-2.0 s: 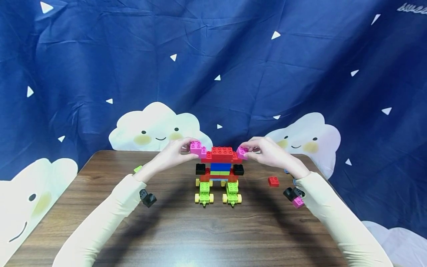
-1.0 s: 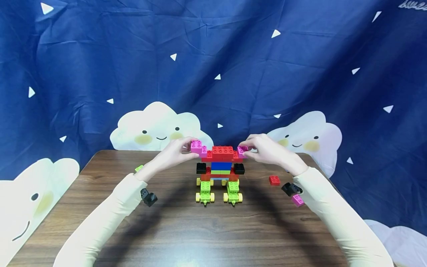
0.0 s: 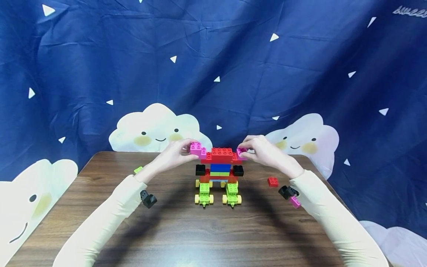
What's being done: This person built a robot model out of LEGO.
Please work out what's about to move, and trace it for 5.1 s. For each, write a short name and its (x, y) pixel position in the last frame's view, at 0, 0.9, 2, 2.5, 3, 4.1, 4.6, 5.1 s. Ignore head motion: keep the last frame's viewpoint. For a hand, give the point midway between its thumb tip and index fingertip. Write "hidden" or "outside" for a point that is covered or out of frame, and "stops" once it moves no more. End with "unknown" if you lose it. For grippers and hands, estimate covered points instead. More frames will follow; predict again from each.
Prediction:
pink square brick: (296, 202) (296, 202) (295, 201) (295, 197) (284, 174) (254, 148) (250, 149) (249, 149)
right hand: (244, 153) (255, 151) (296, 197) (297, 197) (285, 174) (256, 149) (253, 149) (252, 149)

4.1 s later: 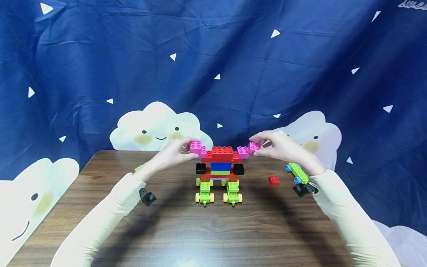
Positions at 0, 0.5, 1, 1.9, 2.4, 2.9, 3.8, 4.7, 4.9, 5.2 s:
left hand: (204, 149) (204, 149) (204, 150) (239, 147) (244, 150) stops

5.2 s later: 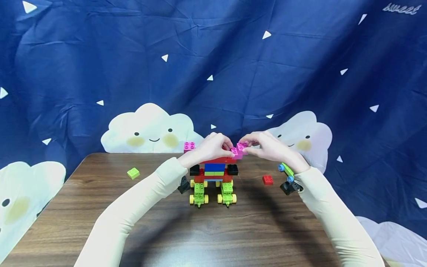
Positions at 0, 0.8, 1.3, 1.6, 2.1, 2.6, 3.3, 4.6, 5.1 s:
left hand: (239, 152) (239, 153) (239, 152) (236, 149) (215, 141) (205, 143) (200, 145) (194, 147) (194, 147)
right hand: (247, 148) (247, 148) (247, 148) (247, 147) (247, 148) (247, 147) (249, 146) (271, 178) (271, 179)

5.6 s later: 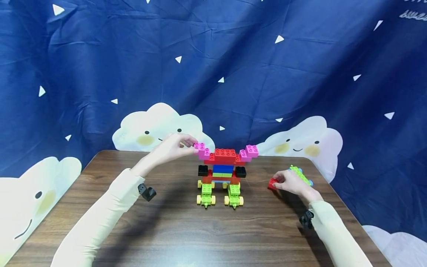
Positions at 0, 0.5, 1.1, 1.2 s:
red square brick: (273, 184) (274, 161) (263, 136) (258, 135)
right hand: (278, 182) (279, 161) (268, 137) (264, 135)

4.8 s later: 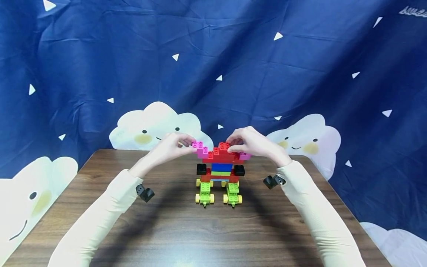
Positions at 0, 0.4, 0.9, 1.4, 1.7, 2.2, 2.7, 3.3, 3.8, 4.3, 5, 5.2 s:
lime green square brick: hidden hidden hidden hidden (141, 172) (141, 172) (141, 171) (140, 170) (149, 156) (168, 137) (207, 136) (216, 137)
left hand: (201, 147) (201, 147) (202, 147) (202, 147) (192, 144) (154, 153) (143, 169) (143, 172) (152, 157) (170, 137) (209, 135) (218, 136)

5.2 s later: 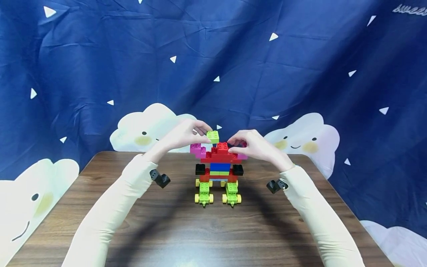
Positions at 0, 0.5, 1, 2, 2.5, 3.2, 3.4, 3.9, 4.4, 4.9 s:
lime green square brick: (213, 136) (222, 141) stops
left hand: (215, 136) (226, 141) (228, 142) stops
right hand: (234, 147) (237, 150) (238, 151) (238, 151) (236, 152) (235, 152) (236, 152) (239, 150) (249, 148) (252, 149)

